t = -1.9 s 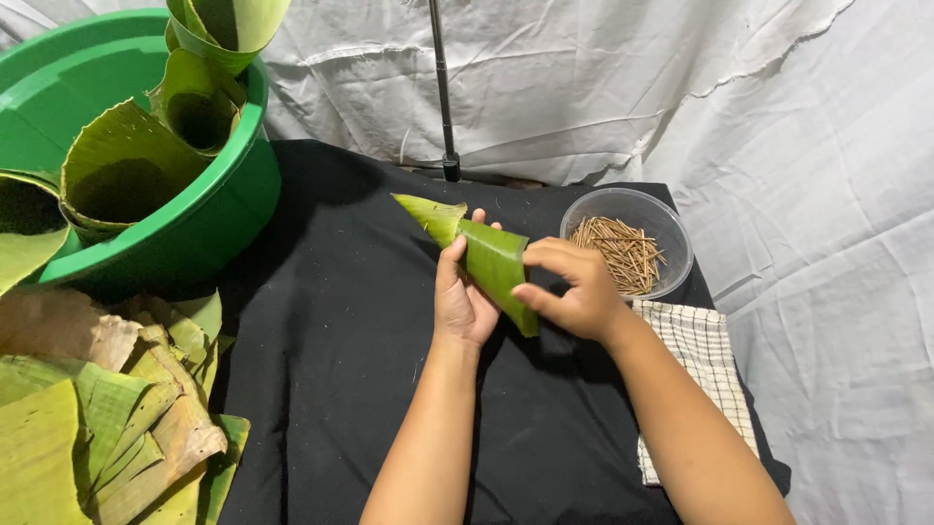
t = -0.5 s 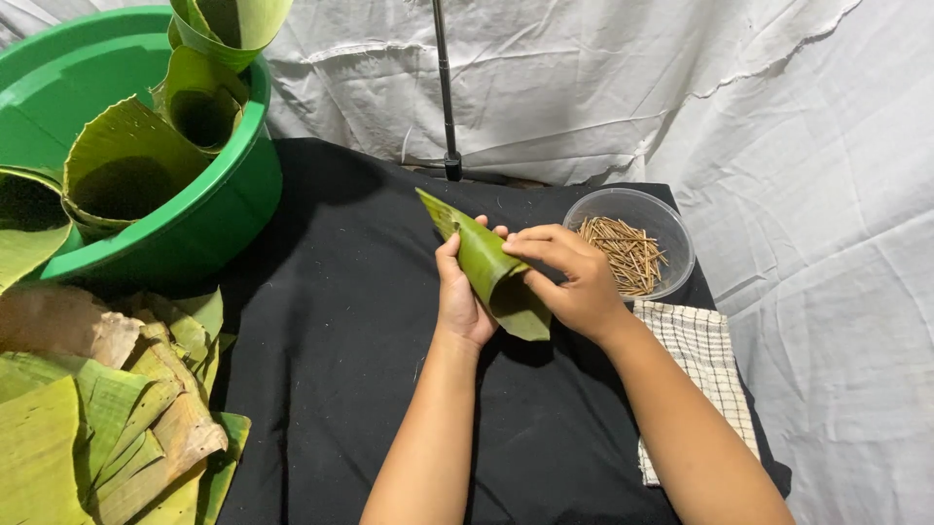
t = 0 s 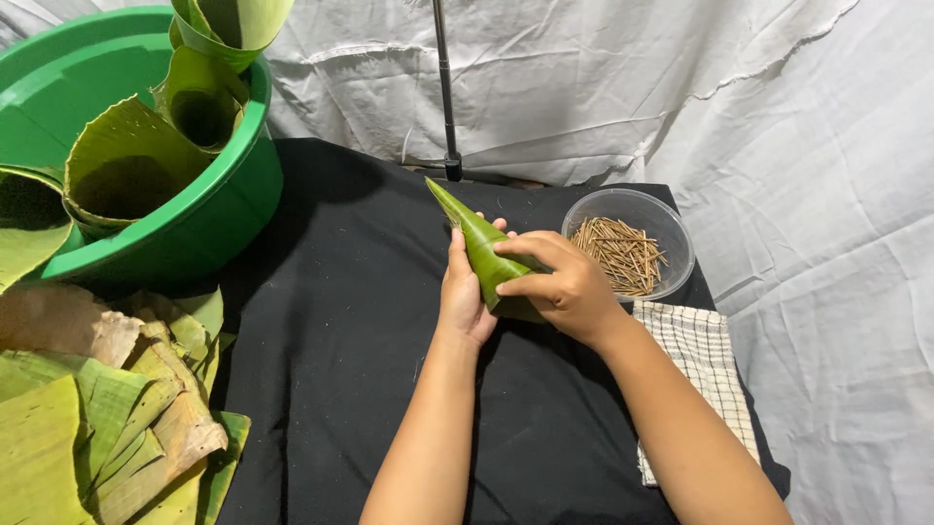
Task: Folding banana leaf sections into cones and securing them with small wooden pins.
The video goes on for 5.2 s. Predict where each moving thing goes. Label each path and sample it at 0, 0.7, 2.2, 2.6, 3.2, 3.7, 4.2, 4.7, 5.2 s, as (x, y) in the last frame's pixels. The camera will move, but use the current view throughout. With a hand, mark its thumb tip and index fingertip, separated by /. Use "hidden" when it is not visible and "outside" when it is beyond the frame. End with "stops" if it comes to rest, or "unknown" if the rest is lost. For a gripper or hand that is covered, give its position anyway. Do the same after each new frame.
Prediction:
pinned banana leaf cone: (489, 255) (471, 209) (503, 196) (525, 208) (550, 225) (192, 261) outside outside outside
bunch of torn yellowish banana leaves: (146, 413) (146, 413) (146, 413) (146, 413) (146, 413) (146, 413) (146, 413) (146, 413) (105, 366)
left hand: (454, 230)/(480, 215) (507, 238)/(494, 216) (505, 243)/(480, 241) (495, 237)/(505, 217) (482, 242)/(488, 224) (162, 360)/(70, 218) outside (131, 480)/(73, 379) (133, 454)/(127, 388)
right hand: (514, 267)/(498, 290) (554, 228)/(529, 217) (523, 258)/(515, 256) (542, 237)/(589, 172) (547, 247)/(589, 214) (210, 326)/(205, 293) outside (184, 311)/(143, 277) (192, 412)/(184, 344)

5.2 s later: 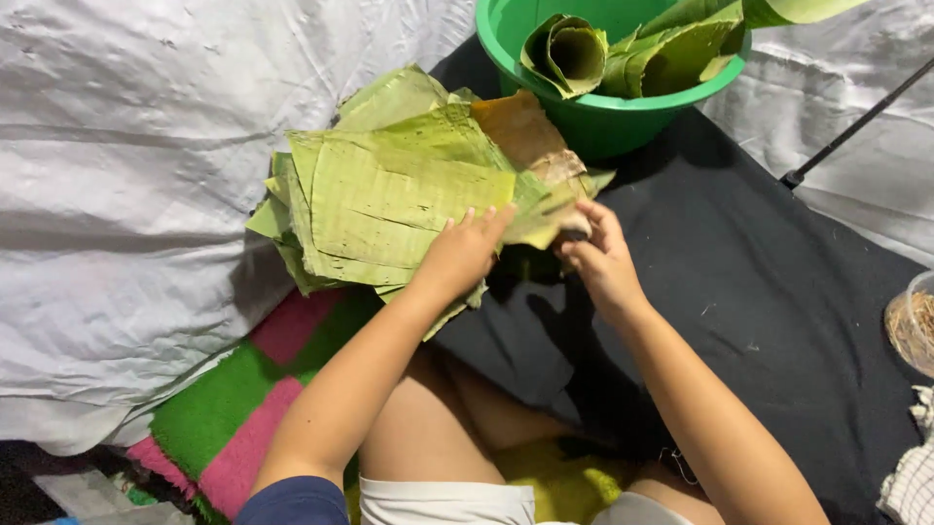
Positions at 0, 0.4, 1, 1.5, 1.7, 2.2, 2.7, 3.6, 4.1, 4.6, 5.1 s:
pale-backed banana leaf section: hidden hidden hidden hidden hidden (500, 219) (536, 257) (749, 355) (762, 375) stops
white checkered cloth: (916, 474) (916, 474) (916, 474) (916, 474) (916, 474) (916, 474) (916, 474) (916, 474) (931, 478) (733, 353) (691, 345)
bunch of torn yellowish banana leaves: (537, 190) (477, 143) (466, 148) (485, 154) (472, 146) (491, 138) (497, 220) stops
left hand: (486, 253)/(510, 211) (428, 187)/(428, 180) (429, 188)/(413, 185) (439, 211)/(464, 206) (425, 210)/(447, 209) (477, 254)/(452, 207) (475, 313)/(467, 274) (635, 351)/(642, 348) (629, 342)/(644, 313) (633, 354)/(643, 319) (630, 353)/(635, 318)
right hand: (563, 248)/(579, 204) (571, 245)/(574, 215) (526, 251)/(527, 222) (510, 234)/(513, 210) (509, 222)/(510, 202) (527, 211)/(527, 202) (538, 263)/(541, 249) (850, 404)/(851, 368) (893, 469)/(914, 450) (737, 351)/(761, 336) (669, 334)/(685, 297)

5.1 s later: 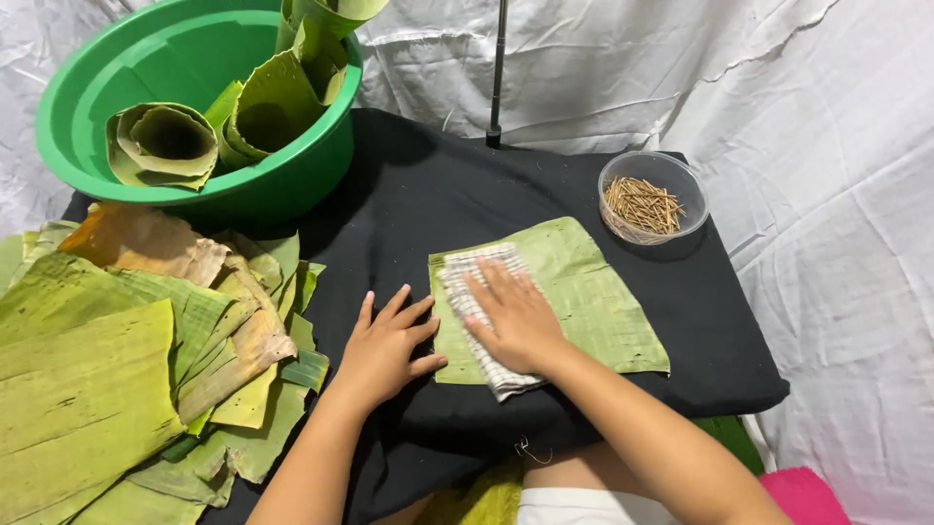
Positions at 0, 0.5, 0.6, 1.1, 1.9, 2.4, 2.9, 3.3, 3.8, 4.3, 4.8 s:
white checkered cloth: (493, 318) (502, 299) (488, 304) (485, 309) (510, 318) (513, 319) (509, 317) (513, 315) (519, 299) stops
left hand: (443, 364)/(435, 325) (445, 365)/(438, 323) (446, 365)/(438, 322) (454, 361)/(442, 322) (498, 276)/(492, 230) (474, 276)/(482, 264) (476, 278)/(482, 264) (521, 289)/(512, 245) (670, 281)/(669, 276) (734, 308)/(726, 300) (660, 309)/(668, 272)
right hand: (467, 323)/(467, 278) (461, 298)/(472, 257) (447, 307)/(458, 263) (482, 284)/(470, 266) (533, 268)/(533, 266) (539, 262)/(529, 250) (534, 260)/(529, 261) (561, 245)/(555, 250) (704, 238)/(702, 240) (799, 280)/(783, 274) (755, 288)/(747, 279)

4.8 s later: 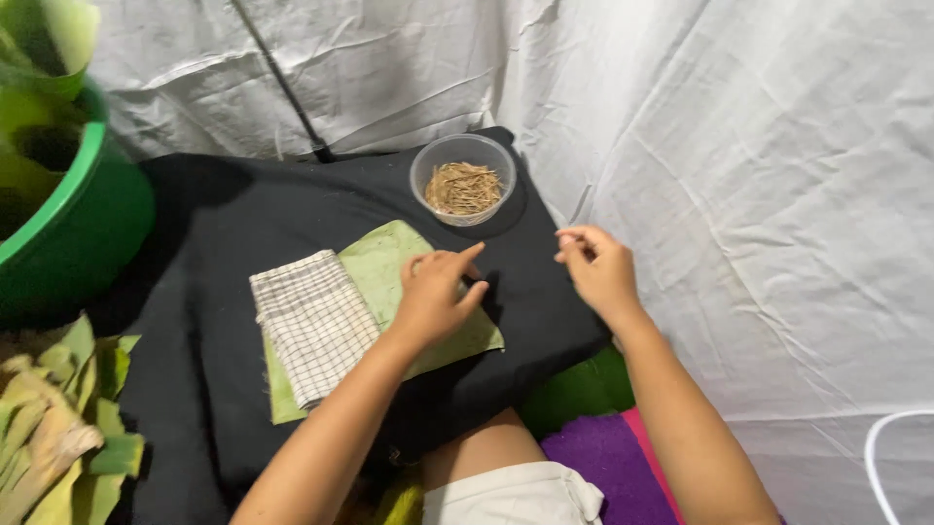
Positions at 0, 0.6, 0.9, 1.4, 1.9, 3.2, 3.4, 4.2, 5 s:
pale-backed banana leaf section: (378, 314) (378, 314) (378, 314) (378, 314) (378, 314) (343, 311) (310, 312) (288, 343) (288, 343)
white checkered cloth: (315, 324) (308, 333) (320, 325) (307, 336) (375, 330) (476, 294) (476, 294) (515, 301) (381, 311)
left hand: (480, 290)/(481, 251) (263, 367)/(259, 333) (259, 367)/(256, 338) (265, 368)/(259, 335) (263, 366)/(255, 334) (242, 388)/(246, 381) (191, 349)/(191, 344) (245, 349)/(231, 323) (253, 390)/(236, 356)
right hand: (566, 245)/(557, 238) (278, 337)/(279, 302) (298, 332)/(303, 288) (281, 341)/(291, 292) (371, 328)/(359, 287) (483, 321)/(449, 304) (451, 287)/(440, 281) (470, 251)/(464, 242) (385, 297)/(358, 272)

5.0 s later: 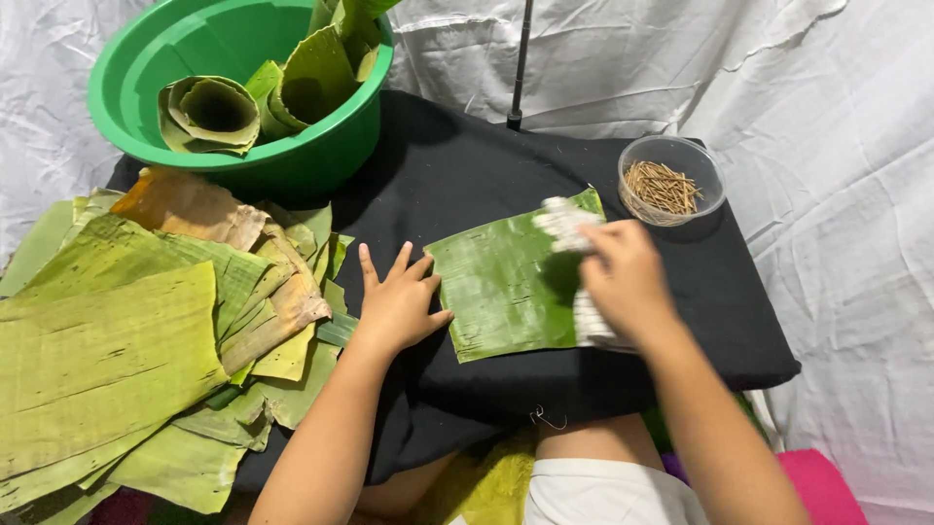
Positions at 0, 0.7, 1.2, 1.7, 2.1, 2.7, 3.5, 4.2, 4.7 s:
pale-backed banana leaf section: (522, 280) (522, 280) (522, 280) (522, 280) (522, 280) (522, 280) (522, 280) (535, 282) (539, 227)
white checkered cloth: (595, 277) (542, 254) (507, 263) (479, 270) (481, 270) (576, 268) (700, 301) (717, 302) (717, 302)
left hand: (448, 315)/(434, 281) (443, 321)/(431, 284) (446, 323)/(433, 284) (445, 320)/(429, 284) (447, 317)/(429, 282) (451, 322)/(429, 279) (464, 299)/(441, 251) (425, 263)/(443, 253) (402, 242)/(423, 250)
right hand: (596, 266)/(578, 237) (509, 259)/(502, 231) (472, 272)/(478, 237) (444, 286)/(445, 248) (444, 286)/(445, 248) (536, 281)/(540, 241) (658, 289)/(661, 268) (610, 229)/(615, 197) (661, 260)/(621, 230)

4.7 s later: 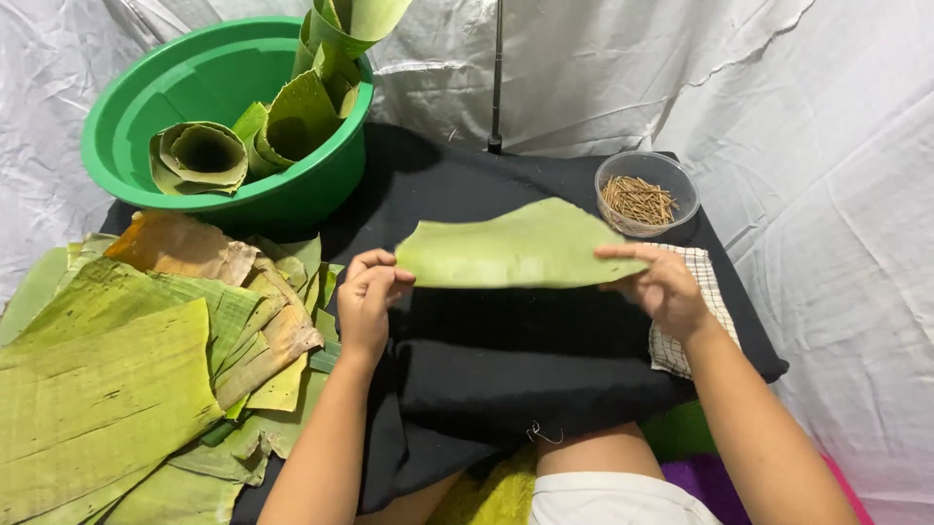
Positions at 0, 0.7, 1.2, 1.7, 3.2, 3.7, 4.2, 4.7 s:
pale-backed banana leaf section: (518, 251) (509, 302) (516, 298) (515, 303) (550, 328) (468, 238) (401, 242) (378, 246)
left hand: (390, 270)/(411, 277) (441, 320)/(426, 303) (428, 299)/(413, 294) (431, 287)/(420, 291) (480, 356)/(488, 316) (480, 286)/(475, 301) (416, 265)/(448, 265) (347, 280)/(425, 246)
right hand: (638, 276)/(600, 249) (593, 335)/(578, 281) (623, 248)/(602, 277) (585, 263)/(568, 266) (570, 380)/(583, 372) (614, 283)/(602, 276) (459, 369)/(458, 350) (488, 355)/(483, 345)

